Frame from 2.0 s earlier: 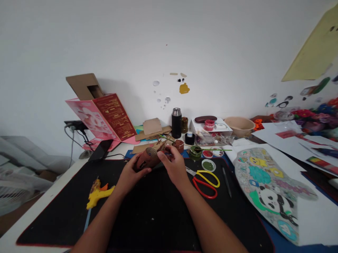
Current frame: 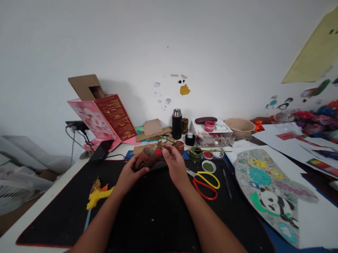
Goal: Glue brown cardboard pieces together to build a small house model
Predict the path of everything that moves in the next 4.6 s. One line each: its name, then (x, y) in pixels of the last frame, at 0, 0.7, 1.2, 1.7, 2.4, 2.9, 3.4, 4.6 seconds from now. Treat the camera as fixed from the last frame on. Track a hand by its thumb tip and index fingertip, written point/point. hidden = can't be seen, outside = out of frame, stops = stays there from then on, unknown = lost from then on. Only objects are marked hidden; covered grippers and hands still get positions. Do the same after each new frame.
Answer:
brown cardboard model: (150, 157) (150, 158) (150, 159) (145, 156) (128, 157) (127, 162) (126, 160) (126, 159)
left hand: (149, 167)/(144, 154) (150, 168)/(144, 154) (151, 169)/(145, 155) (142, 167)/(139, 149) (123, 164)/(130, 151) (119, 158)/(132, 154) (118, 155)/(131, 147) (126, 159)/(128, 146)
right hand: (163, 149)/(161, 146) (161, 151)/(159, 150) (158, 153)/(158, 150) (165, 148)/(163, 147) (162, 150)/(159, 154) (151, 160)/(151, 160) (149, 164)/(150, 163) (145, 174)/(147, 169)

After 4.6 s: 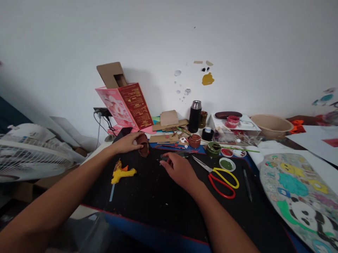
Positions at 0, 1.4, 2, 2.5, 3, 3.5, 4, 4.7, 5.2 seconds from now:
brown cardboard model: (143, 145) (155, 138) (160, 139) (161, 140) (162, 141) (162, 141) (159, 134) (152, 145) (152, 143)
left hand: (144, 146)/(145, 134) (157, 135)/(156, 120) (162, 135)/(160, 120) (162, 137)/(161, 120) (164, 138)/(163, 121) (165, 139)/(165, 121) (161, 131)/(156, 119) (155, 141)/(149, 129) (156, 140)/(148, 132)
right hand: (162, 162)/(163, 158) (163, 158)/(162, 156) (165, 156)/(164, 155) (168, 147)/(167, 156) (168, 147)/(166, 157) (167, 148)/(166, 159) (167, 149)/(168, 147) (165, 155)/(167, 150) (164, 157)/(166, 152)

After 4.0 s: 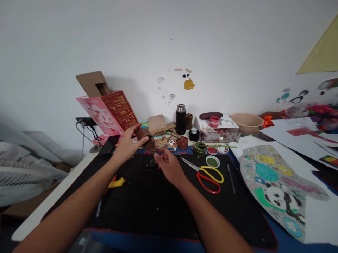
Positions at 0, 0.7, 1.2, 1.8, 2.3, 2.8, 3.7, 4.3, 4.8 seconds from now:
brown cardboard model: (146, 140) (140, 151) stops
left hand: (147, 137)/(142, 125) (143, 147)/(136, 135) (144, 146)/(136, 138) (133, 162)/(136, 145) (133, 157)/(142, 143) (137, 155)/(137, 150) (135, 159)/(139, 147) (135, 160)/(139, 145) (135, 158)/(138, 150)
right hand: (154, 153)/(156, 151) (153, 159)/(156, 155) (153, 162)/(155, 157) (153, 163)/(154, 158) (152, 162)/(154, 159) (152, 164)/(153, 160) (150, 170)/(151, 163) (149, 172)/(150, 166) (149, 174)/(150, 167)

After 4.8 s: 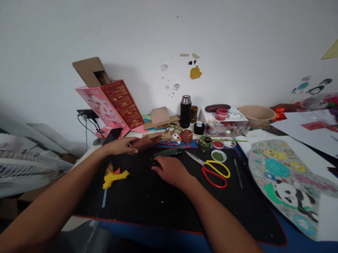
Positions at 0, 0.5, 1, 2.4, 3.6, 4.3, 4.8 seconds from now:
left hand: (138, 151)/(141, 143) (143, 146)/(144, 136) (148, 153)/(151, 136) (148, 151)/(152, 141) (137, 146)/(140, 140) (139, 146)/(140, 145) (139, 144)/(140, 142)

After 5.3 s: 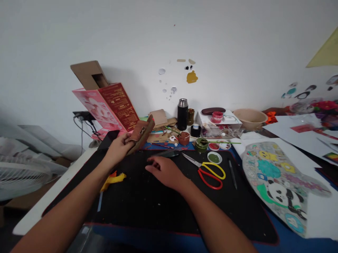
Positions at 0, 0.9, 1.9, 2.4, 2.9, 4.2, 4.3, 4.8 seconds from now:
brown cardboard model: (140, 135) (156, 144) (156, 146) (156, 146) (153, 147) (137, 141) stops
left hand: (135, 141)/(137, 138) (152, 151)/(152, 143) (147, 152)/(147, 139) (148, 154)/(147, 139) (146, 164)/(142, 161) (126, 149)/(126, 149) (125, 150)/(126, 150) (124, 144)/(125, 143)
right hand: (146, 167)/(147, 162) (151, 155)/(152, 157) (150, 157)/(150, 159) (150, 158)/(150, 160) (148, 160)/(148, 158) (144, 171)/(146, 162) (144, 171)/(147, 162) (145, 175)/(146, 165)

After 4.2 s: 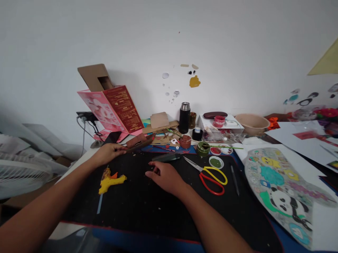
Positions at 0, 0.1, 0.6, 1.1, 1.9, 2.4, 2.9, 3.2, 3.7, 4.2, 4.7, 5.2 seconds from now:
brown cardboard model: (138, 143) (138, 144) (137, 144) (137, 144) (131, 144) (132, 148) (132, 148) (128, 148) (124, 146) (141, 150) (154, 155) (152, 158)
left hand: (127, 151)/(128, 151) (126, 151)/(127, 152) (126, 145)/(126, 145) (131, 139)/(127, 144) (125, 135)/(120, 139) (134, 131)/(129, 136) (132, 135)/(132, 134) (131, 150)/(128, 136) (119, 145)/(121, 139) (133, 148)/(137, 141) (146, 153)/(151, 142) (144, 154)/(152, 143)
right hand: (146, 173)/(148, 165) (146, 174)/(148, 165) (146, 177)/(147, 167) (146, 179)/(147, 168) (145, 181)/(147, 171) (146, 180)/(147, 171) (145, 181)/(146, 172) (145, 181)/(146, 172) (144, 180)/(145, 172) (152, 157)/(149, 157) (163, 148)/(158, 154) (160, 150)/(156, 157)

